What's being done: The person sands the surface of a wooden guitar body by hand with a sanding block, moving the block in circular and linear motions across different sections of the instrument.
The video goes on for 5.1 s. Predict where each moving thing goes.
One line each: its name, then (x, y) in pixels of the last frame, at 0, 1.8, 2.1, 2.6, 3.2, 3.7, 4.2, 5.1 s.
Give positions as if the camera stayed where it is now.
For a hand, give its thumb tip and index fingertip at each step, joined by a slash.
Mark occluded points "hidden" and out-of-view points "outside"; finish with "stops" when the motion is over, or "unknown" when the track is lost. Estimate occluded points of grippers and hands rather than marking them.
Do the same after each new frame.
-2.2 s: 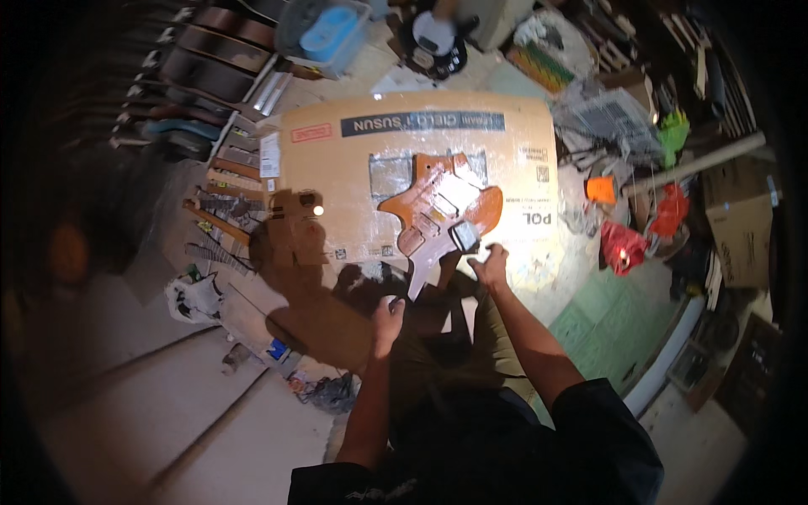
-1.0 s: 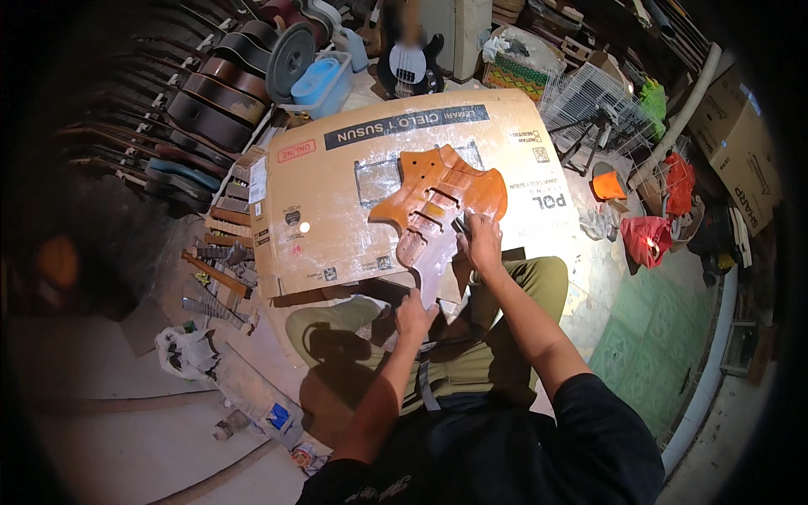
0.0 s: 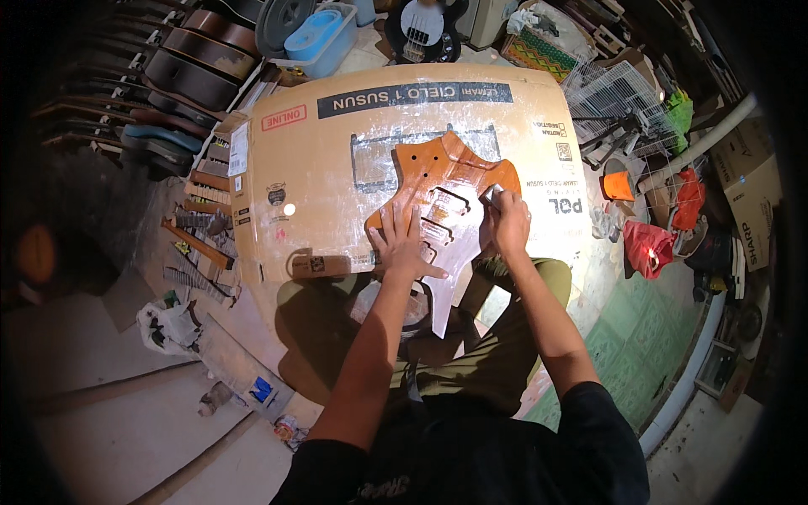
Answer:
sanding block: (492, 196) (505, 194) (475, 220) (492, 190) (454, 236) (472, 194) (490, 180) (463, 212)
right hand: (488, 214)/(490, 208) (494, 217)/(495, 209) (478, 232)/(476, 224) (493, 201)/(497, 193) (461, 247)/(459, 234) (478, 207)/(480, 200) (494, 197)/(494, 188) (471, 228)/(468, 216)

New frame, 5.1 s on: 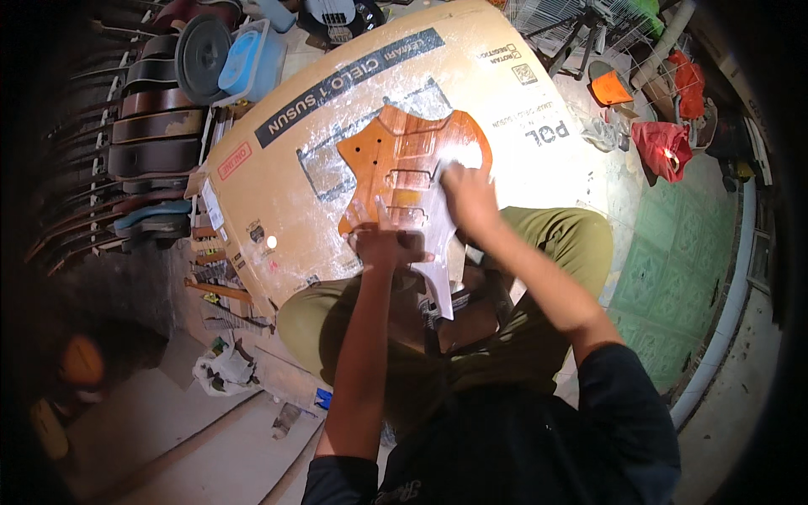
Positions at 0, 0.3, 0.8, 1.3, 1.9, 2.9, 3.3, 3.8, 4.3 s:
wooden guitar body: (410, 189) (407, 188) (393, 191) (404, 191) stops
sanding block: (443, 172) (455, 134) (433, 162) (430, 207) (446, 137) (420, 218) (422, 222) (442, 169) (457, 152)
left hand: (429, 256)/(374, 195) (423, 253)/(371, 198) (402, 249)/(356, 203) (414, 251)/(368, 203) (414, 255)/(372, 206) (413, 251)/(362, 200) (423, 263)/(367, 204) (426, 263)/(369, 202) (387, 232)/(362, 195)
right hand: (454, 188)/(448, 175) (465, 151)/(461, 141) (448, 174)/(440, 160) (442, 214)/(431, 202) (462, 153)/(454, 140) (435, 226)/(422, 217) (441, 231)/(428, 220) (453, 182)/(450, 173) (467, 167)/(461, 155)

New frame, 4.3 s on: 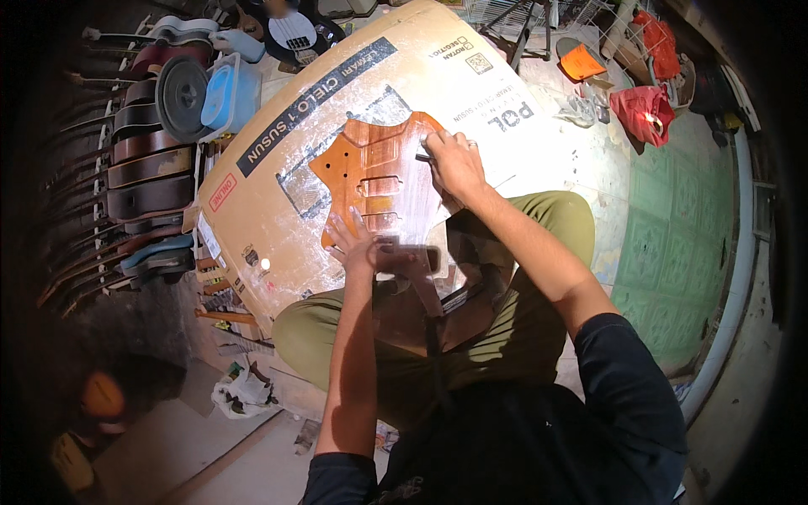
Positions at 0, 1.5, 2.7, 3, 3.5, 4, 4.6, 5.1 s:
sanding block: (425, 149) (416, 190) (418, 188) (420, 218) (426, 192) (431, 130) (405, 226) (404, 219)
left hand: (375, 238)/(345, 206) (410, 261)/(345, 211) (408, 264)/(343, 210) unknown
right hand: (437, 163)/(430, 152) (433, 198)/(422, 185) (437, 197)/(427, 185) (435, 216)/(428, 207) (438, 202)/(427, 191) (442, 139)/(440, 128) (417, 233)/(410, 225) (424, 228)/(414, 218)

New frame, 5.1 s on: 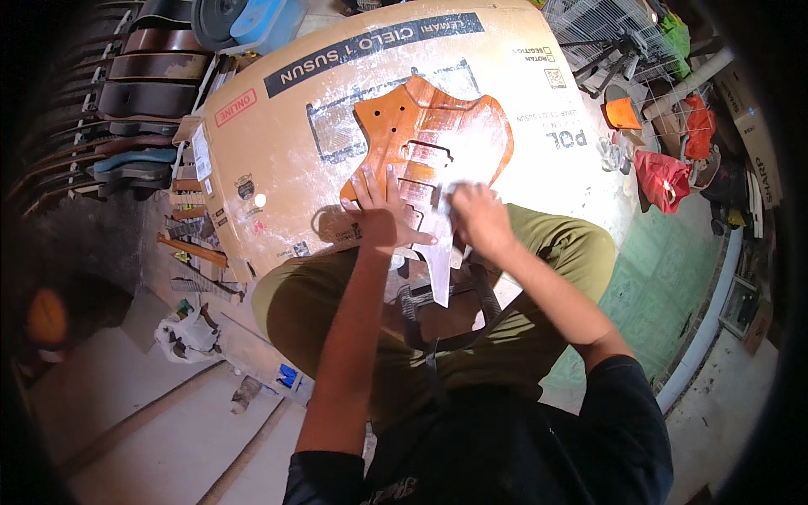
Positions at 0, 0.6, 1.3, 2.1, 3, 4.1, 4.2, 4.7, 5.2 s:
wooden guitar body: (424, 164) (438, 165) (438, 163) (445, 160) (438, 165) (424, 168) stops
sanding block: (443, 197) (495, 114) (488, 132) (482, 161) (498, 129) (457, 195) (477, 139) (478, 147) (437, 206)
left hand: (431, 245)/(382, 169) (423, 191)/(375, 144) (426, 193)/(375, 143) (427, 188)/(379, 141) (428, 193)/(377, 144) (407, 198)/(357, 151) (408, 200)/(358, 152) (408, 200)/(360, 154) (387, 188)/(351, 154)
right hand: (460, 212)/(454, 199) (502, 128)/(507, 118) (499, 136)/(500, 149) (485, 171)/(489, 160) (500, 128)/(509, 129) (462, 212)/(452, 199) (489, 152)/(484, 140) (483, 161)/(484, 149) (447, 223)/(441, 209)

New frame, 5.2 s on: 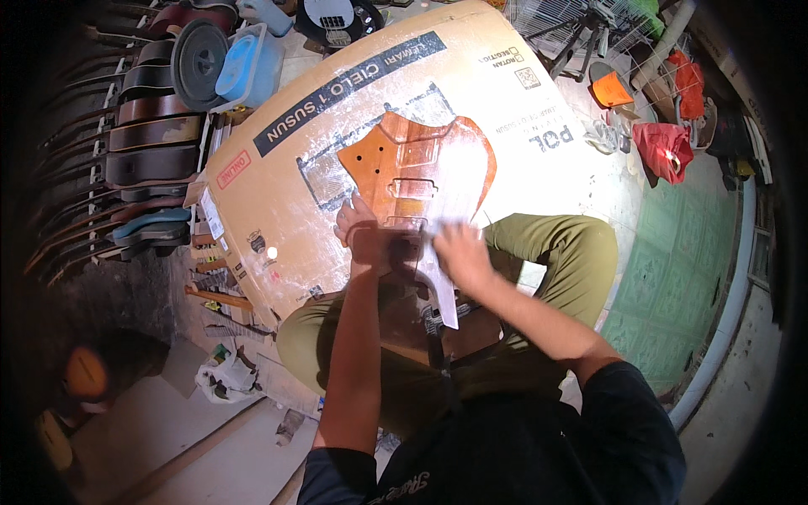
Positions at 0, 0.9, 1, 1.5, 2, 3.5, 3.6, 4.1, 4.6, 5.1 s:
sanding block: (433, 232) (445, 234) (430, 218) (428, 209) (445, 232) (428, 217) (426, 206) (423, 202) (496, 269) (503, 255)
left hand: (388, 220)/(348, 194) (412, 229)/(354, 196) (411, 232)/(353, 198) (409, 225)/(360, 195) (393, 223)/(351, 192) (399, 223)/(355, 192) (404, 223)/(358, 191) (411, 221)/(361, 190) (429, 199)/(398, 174) (464, 283)/(454, 250)
right hand: (446, 247)/(437, 235) (455, 246)/(445, 233) (442, 232)/(431, 217) (440, 225)/(431, 210) (454, 243)/(444, 229) (441, 229)/(432, 214) (436, 221)/(427, 204) (435, 219)/(428, 204) (493, 281)/(503, 261) (495, 263)/(508, 245)

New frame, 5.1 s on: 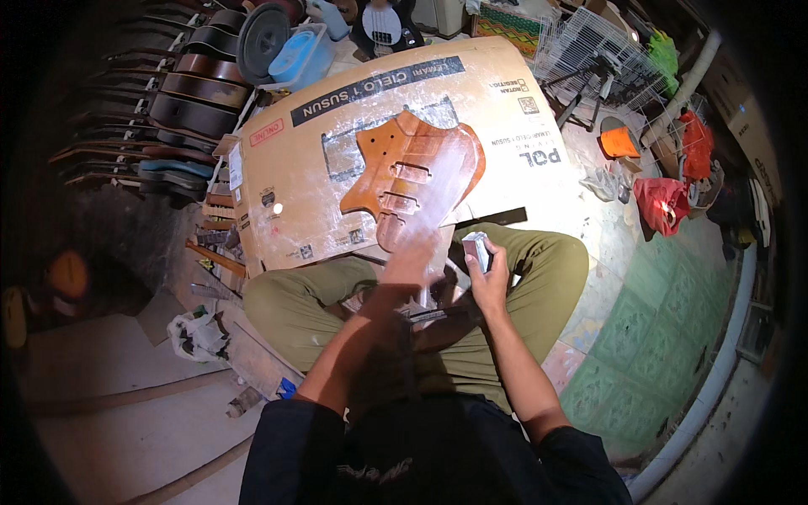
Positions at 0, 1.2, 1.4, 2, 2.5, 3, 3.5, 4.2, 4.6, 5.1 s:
wooden guitar body: (413, 182) (413, 182) (413, 182) (409, 179) (409, 178) (404, 182) (383, 183) (349, 197) stops
left hand: (437, 274)/(434, 242) (457, 327)/(460, 304) (448, 285)/(437, 252) (453, 235)/(445, 203) (462, 198)/(456, 167) (414, 260)/(407, 235) (384, 244)/(352, 228) (326, 236)/(300, 242) (454, 230)/(430, 199) (367, 228)/(333, 224)

